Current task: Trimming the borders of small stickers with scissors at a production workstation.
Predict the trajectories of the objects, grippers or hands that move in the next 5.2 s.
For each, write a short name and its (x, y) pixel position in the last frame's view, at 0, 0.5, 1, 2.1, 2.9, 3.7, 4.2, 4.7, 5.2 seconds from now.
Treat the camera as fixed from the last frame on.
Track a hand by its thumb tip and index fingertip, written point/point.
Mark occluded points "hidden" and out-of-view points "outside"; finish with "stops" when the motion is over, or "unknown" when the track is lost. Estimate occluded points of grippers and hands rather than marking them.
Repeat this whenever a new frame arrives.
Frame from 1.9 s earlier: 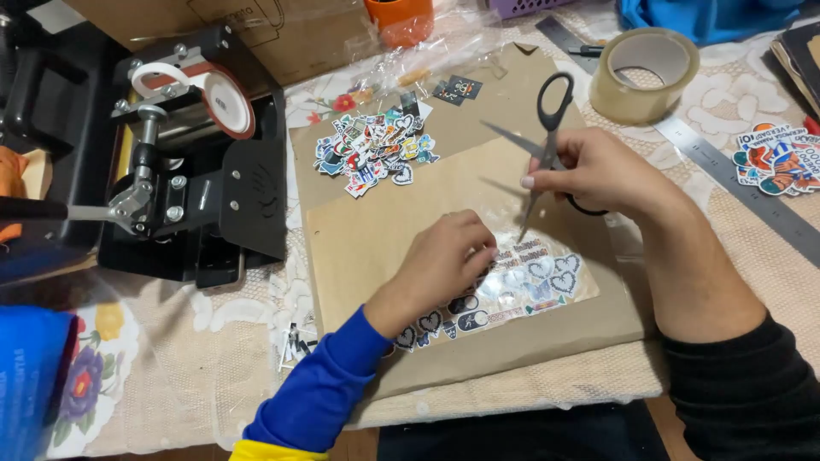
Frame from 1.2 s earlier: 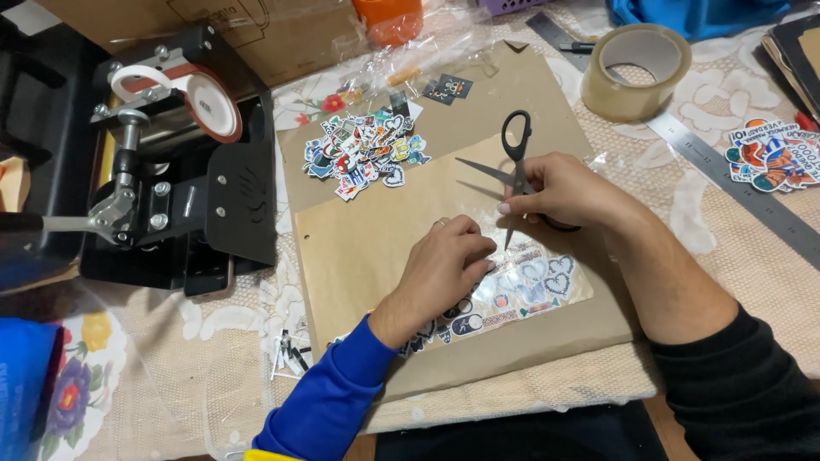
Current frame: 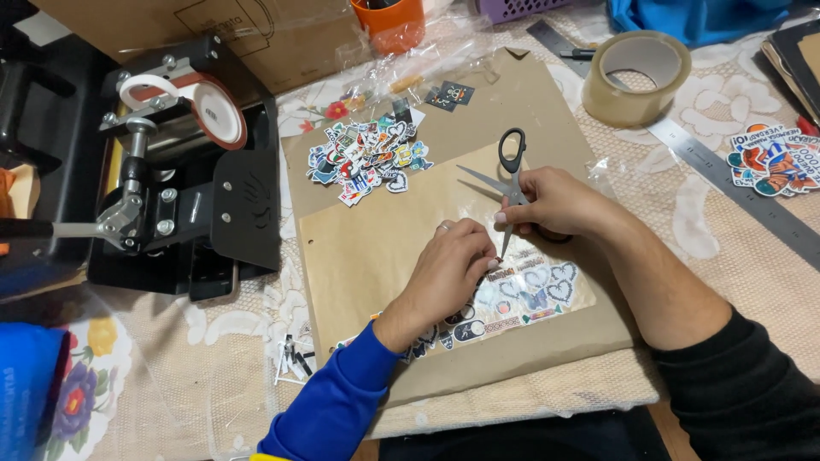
black-handled scissors: (514, 193) (491, 240) (485, 216) (520, 190) (508, 192) (479, 215) (494, 197) (499, 196) (540, 165)
small lettered sticker: (504, 262) (476, 280) (455, 251) (439, 249) (443, 250) (449, 252) (421, 231) (422, 232) hidden
left hand: (493, 259)/(488, 262) (470, 284)/(473, 285) (449, 269)/(452, 240) (436, 250)/(448, 246) (440, 251)/(451, 241) (444, 255)/(452, 244) (413, 238)/(425, 222) (416, 239)/(427, 225) (364, 149)/(365, 151)
right hand: (499, 222)/(509, 218) (477, 270)/(487, 270) (463, 242)/(467, 247) (488, 197)/(496, 194) (481, 198)/(488, 199) (469, 209)/(470, 227) (466, 208)/(475, 211) (469, 206)/(479, 206) (517, 190)/(538, 197)

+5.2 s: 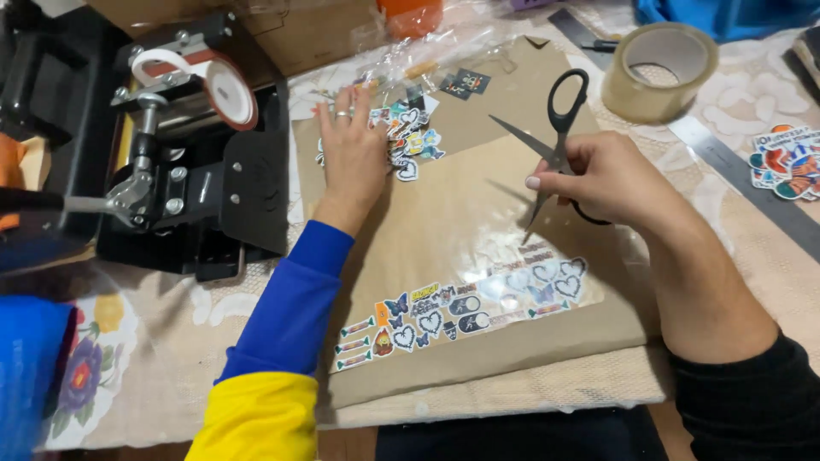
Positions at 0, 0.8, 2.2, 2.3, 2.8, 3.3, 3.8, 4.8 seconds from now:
black-handled scissors: (556, 158) (560, 181) (514, 225) (501, 238) (507, 206) (496, 216) (531, 191) (515, 191)
small lettered sticker: hidden (532, 251) (491, 275) (486, 280) (462, 232) (451, 241) (451, 244) (458, 245)
left hand: (378, 134)/(379, 136) (539, 283)/(536, 237) (492, 285)/(491, 288) (487, 284)/(486, 288) (452, 252)/(460, 225) (445, 244)/(456, 229) (450, 245)/(459, 232) (453, 253)/(463, 238)
right hand: (531, 182)/(552, 189) (539, 212)/(545, 209) (490, 257)/(506, 261) (478, 270)/(495, 273) (476, 221)/(478, 219) (466, 234)/(470, 229) (490, 200)/(500, 195) (489, 198)/(494, 202)

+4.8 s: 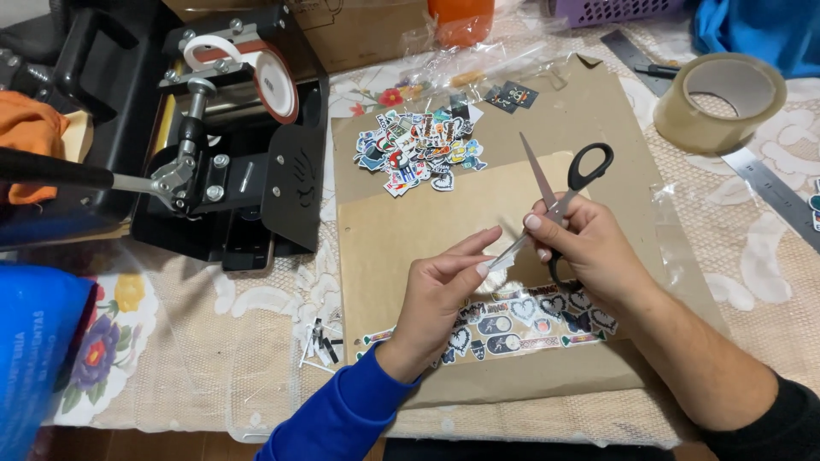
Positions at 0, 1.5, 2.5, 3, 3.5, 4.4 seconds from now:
black-handled scissors: (556, 211) (558, 215) (633, 174) (636, 209) (637, 212) (630, 215)
small lettered sticker: (500, 262) (465, 243) hidden hidden hidden hidden
left hand: (493, 271)/(503, 256) (455, 254)/(463, 241) (441, 152)/(431, 140) (590, 305)/(583, 266) stops
right hand: (528, 216)/(532, 220) (522, 224)/(531, 223) (600, 197)/(607, 194) (612, 225)/(618, 225) (609, 228)/(617, 228) (601, 235)/(608, 234)

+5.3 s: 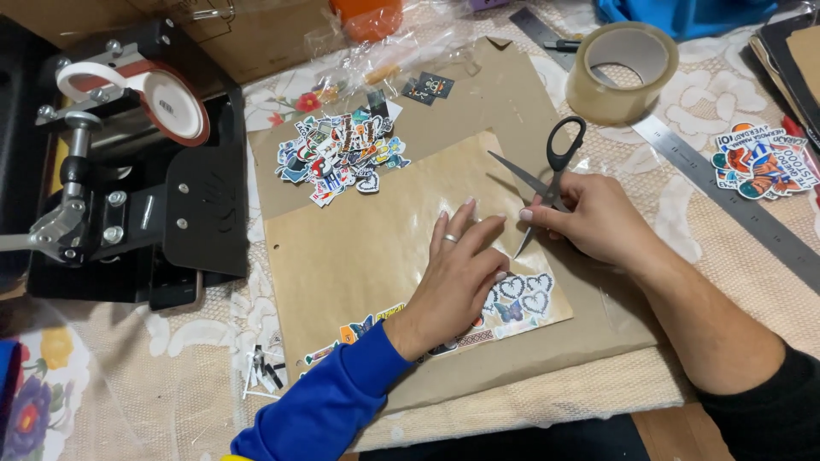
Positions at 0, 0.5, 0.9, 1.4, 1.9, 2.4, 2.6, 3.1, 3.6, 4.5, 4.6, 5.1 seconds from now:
black-handled scissors: (550, 195) (499, 253) (468, 273) (477, 236) (503, 233) (523, 227) (523, 227) (514, 222) (514, 218) (508, 218) (512, 220) (481, 227)
small lettered sticker: (501, 274) (474, 331) (460, 320) (441, 274) (423, 267) (429, 269) (431, 269) (435, 272) (436, 272) (430, 271) (429, 272) (437, 280)
left hand: (504, 272)/(502, 271) (458, 316)/(464, 325) (437, 316)/(454, 323) (427, 289)/(440, 267) (416, 271)/(430, 260) (423, 275)/(435, 265) (424, 274)/(437, 260) (427, 277)/(442, 262) (430, 276)/(444, 259) (424, 277)/(437, 261) (423, 277)/(436, 262) (429, 285)/(446, 268)
right hand: (529, 211)/(537, 207) (487, 279)/(475, 284) (458, 298)/(453, 306) (460, 256)/(461, 261) (482, 239)/(482, 238) (493, 231)/(503, 230) (493, 231)/(501, 231) (489, 224)/(496, 226) (492, 221)/(494, 224) (488, 219)/(493, 221) (489, 226)/(495, 228) (474, 223)/(476, 236)

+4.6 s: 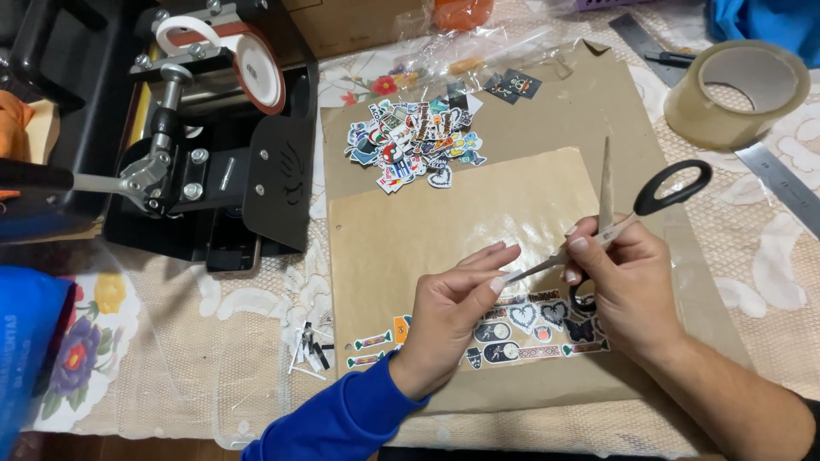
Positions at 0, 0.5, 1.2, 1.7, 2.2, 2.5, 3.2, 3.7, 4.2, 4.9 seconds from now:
black-handled scissors: (605, 236) (565, 238) (549, 249) (598, 227) (592, 226) (611, 214) (593, 215) (580, 211) (597, 209) (597, 209)
small lettered sticker: (509, 277) (519, 286) (509, 276) (485, 260) (498, 270) (495, 262) hidden hidden hidden hidden
clear film scraps: hidden hidden hidden hidden hidden hidden hidden (570, 257) (538, 233) (550, 240)
left hand: (502, 281)/(516, 267) (511, 290)/(528, 275) (499, 281)/(515, 273) (476, 266)/(497, 259) (489, 277)/(505, 268) (488, 270)/(501, 260) (443, 140)/(434, 122) (487, 255)/(530, 205) (421, 245)/(493, 189) (407, 242)/(501, 193)
right hand: (573, 238)/(578, 240) (554, 232)/(552, 246) (549, 236)/(540, 252) (569, 230)/(576, 233) (561, 229)/(565, 233) (576, 212)/(583, 222) (565, 234)/(571, 232) (566, 235)/(582, 207) (542, 272)/(542, 269) (582, 242)/(579, 234)

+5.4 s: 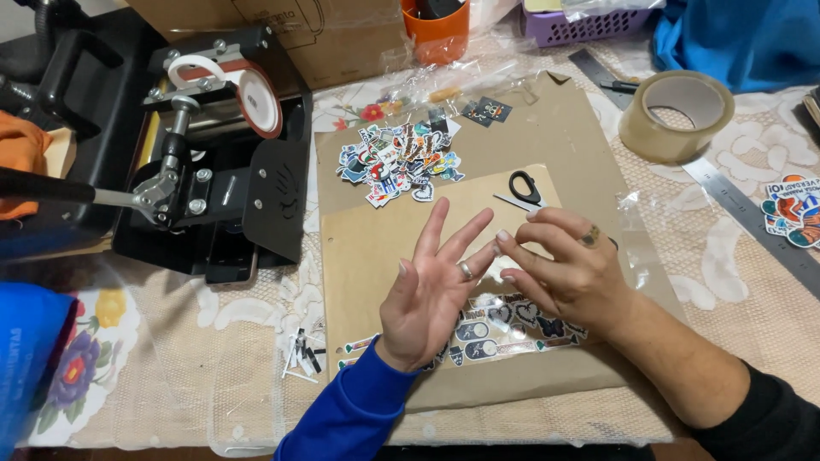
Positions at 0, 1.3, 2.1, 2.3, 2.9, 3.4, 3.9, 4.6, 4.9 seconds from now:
clear film scraps: (497, 246) (499, 260) (504, 254) (506, 250) (486, 273) hidden hidden (187, 359) (187, 359)
left hand: (400, 263)/(448, 197) (433, 245)/(455, 213) (440, 333)/(437, 213) (422, 295)/(443, 206) (450, 257)/(491, 224) (524, 311)/(515, 253) (478, 314)/(482, 305) (181, 355)/(172, 331) (75, 332)/(71, 315)
right hand: (506, 272)/(500, 244) (503, 264)/(500, 256) (507, 259)/(505, 251) (514, 246)/(502, 243) (487, 295)/(473, 255) (512, 295)/(510, 210) (552, 264)/(512, 198) (513, 243)/(500, 212) (510, 240)/(505, 204)

